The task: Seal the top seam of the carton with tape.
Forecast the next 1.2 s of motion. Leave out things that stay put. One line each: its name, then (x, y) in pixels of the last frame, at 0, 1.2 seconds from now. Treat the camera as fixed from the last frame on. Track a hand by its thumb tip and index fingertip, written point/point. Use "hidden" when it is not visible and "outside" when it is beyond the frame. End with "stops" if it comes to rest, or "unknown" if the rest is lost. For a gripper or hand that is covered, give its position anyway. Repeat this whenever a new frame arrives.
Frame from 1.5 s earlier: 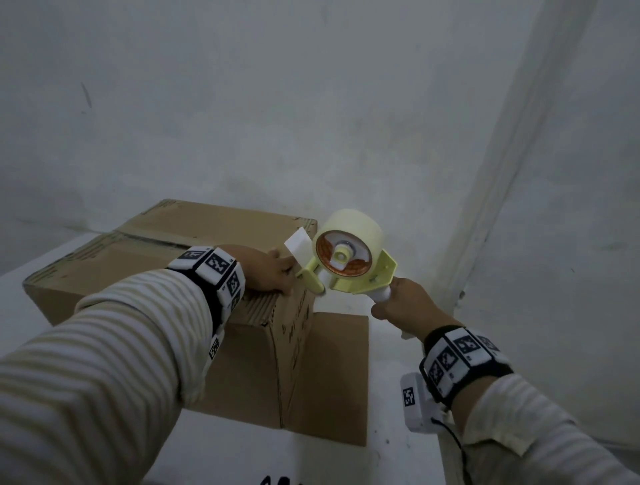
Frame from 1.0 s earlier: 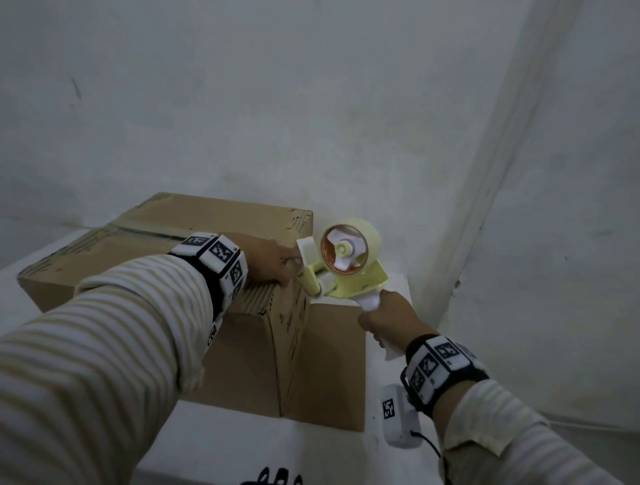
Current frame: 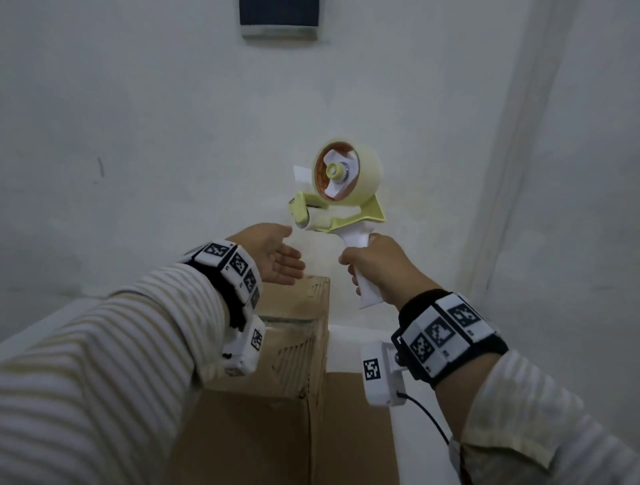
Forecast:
yellow tape dispenser with white handle: (344, 204) (323, 244)
left hand: (292, 231)/(301, 260) (309, 256)/(305, 257)
right hand: (341, 259)/(350, 259) (318, 286)/(328, 288)

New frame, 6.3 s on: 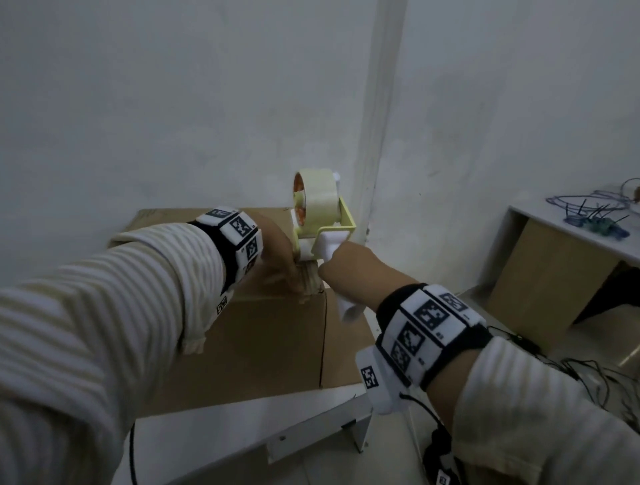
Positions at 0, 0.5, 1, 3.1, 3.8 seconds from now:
yellow tape dispenser with white handle: hidden hidden (333, 235) (368, 232) (169, 162)

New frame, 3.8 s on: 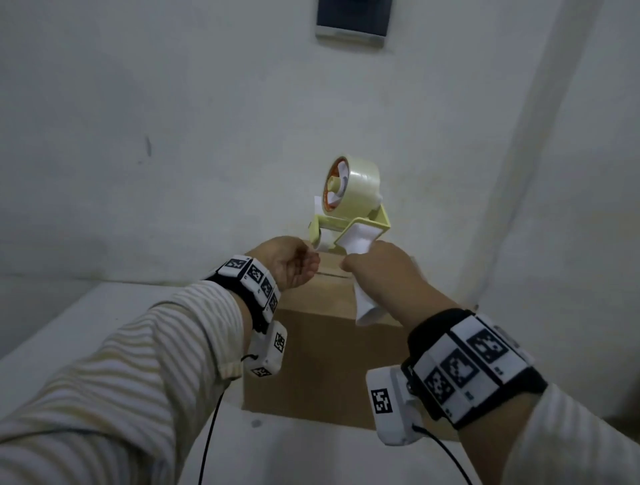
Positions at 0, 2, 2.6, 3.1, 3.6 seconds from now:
yellow tape dispenser with white handle: (352, 218) (274, 209) (271, 210) (271, 220) (259, 228)
left hand: (305, 249)/(316, 259) (282, 237)/(287, 236) (277, 240)/(282, 240) (272, 244)/(281, 240) (268, 250)/(275, 250)
right hand: (344, 261)/(354, 264) (275, 233)/(272, 236) (271, 237)/(268, 236) (272, 253)/(269, 244) (262, 259)/(253, 257)

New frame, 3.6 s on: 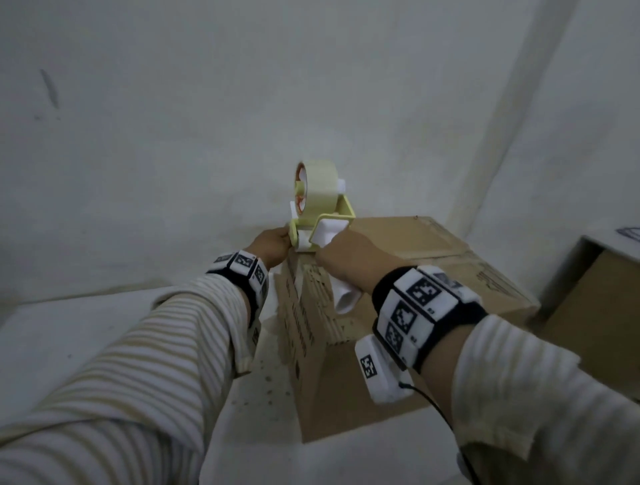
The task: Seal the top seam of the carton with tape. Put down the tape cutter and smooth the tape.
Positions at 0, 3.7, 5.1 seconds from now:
yellow tape dispenser with white handle: (322, 214) (380, 384) (169, 317)
left hand: (297, 235)/(298, 232) (321, 342)/(317, 316) (127, 370)/(117, 348)
right hand: (327, 255)/(330, 258) outside (152, 354)/(177, 343)

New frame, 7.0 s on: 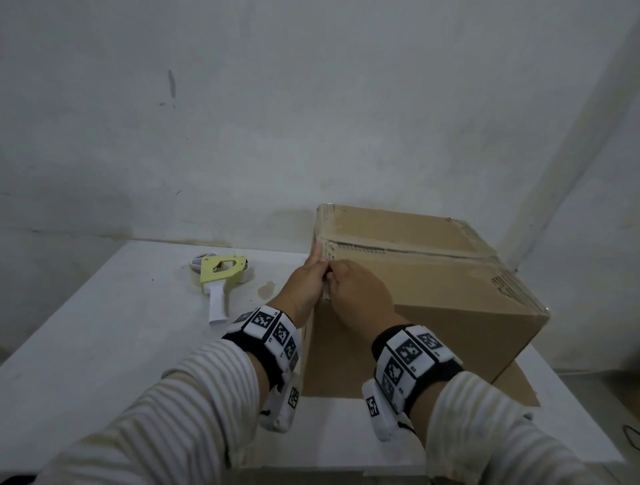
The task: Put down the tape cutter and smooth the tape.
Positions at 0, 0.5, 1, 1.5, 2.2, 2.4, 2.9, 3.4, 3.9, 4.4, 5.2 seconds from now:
left hand: (329, 252)/(322, 240) (328, 249)/(319, 222) (327, 226)/(317, 206) (332, 242)/(326, 224) (393, 277)/(366, 272) (434, 283)/(405, 278) (527, 288)/(518, 271) (552, 314)/(515, 278) (533, 312)/(512, 273) (524, 300)/(515, 283) (499, 279)/(497, 272)
right hand: (330, 269)/(327, 270) (331, 265)/(330, 273) (330, 264)/(336, 261) (333, 268)/(340, 257) (452, 288)/(454, 292) (496, 288)/(493, 287) (528, 292)/(513, 276) (539, 324)/(533, 293) (547, 319)/(531, 301) (536, 269)/(510, 270) (503, 279)/(490, 273)

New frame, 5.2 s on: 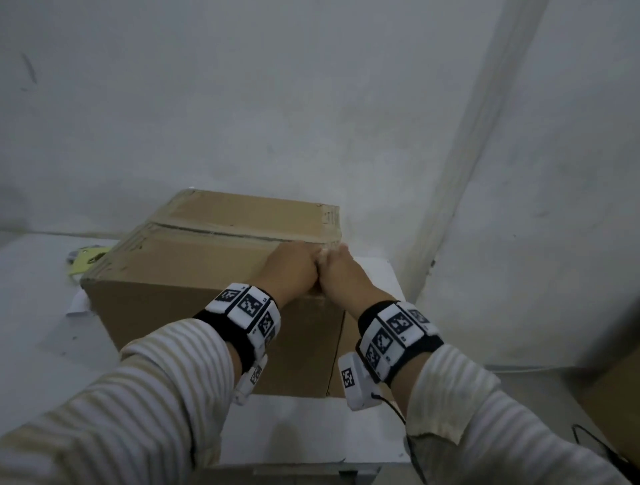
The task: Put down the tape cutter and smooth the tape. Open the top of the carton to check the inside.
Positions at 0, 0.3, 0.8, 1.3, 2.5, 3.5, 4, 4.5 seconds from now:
brown cardboard carton: (228, 280) (228, 280) (228, 280) (234, 293) (239, 271) (246, 249) (248, 249) (252, 244)
left hand: (314, 264)/(323, 257) (273, 255)/(289, 236) (149, 246)/(151, 260) (123, 262)/(119, 256) (144, 191)/(103, 155) (147, 230)/(127, 200) (144, 232)/(141, 227) (167, 236)/(150, 227)
right hand: (326, 265)/(326, 259) (296, 271)/(314, 266) (258, 281)/(291, 277) (270, 306)/(312, 283) (300, 220)/(337, 188) (304, 241)/(335, 224) (237, 255)/(267, 231) (204, 249)/(224, 226)

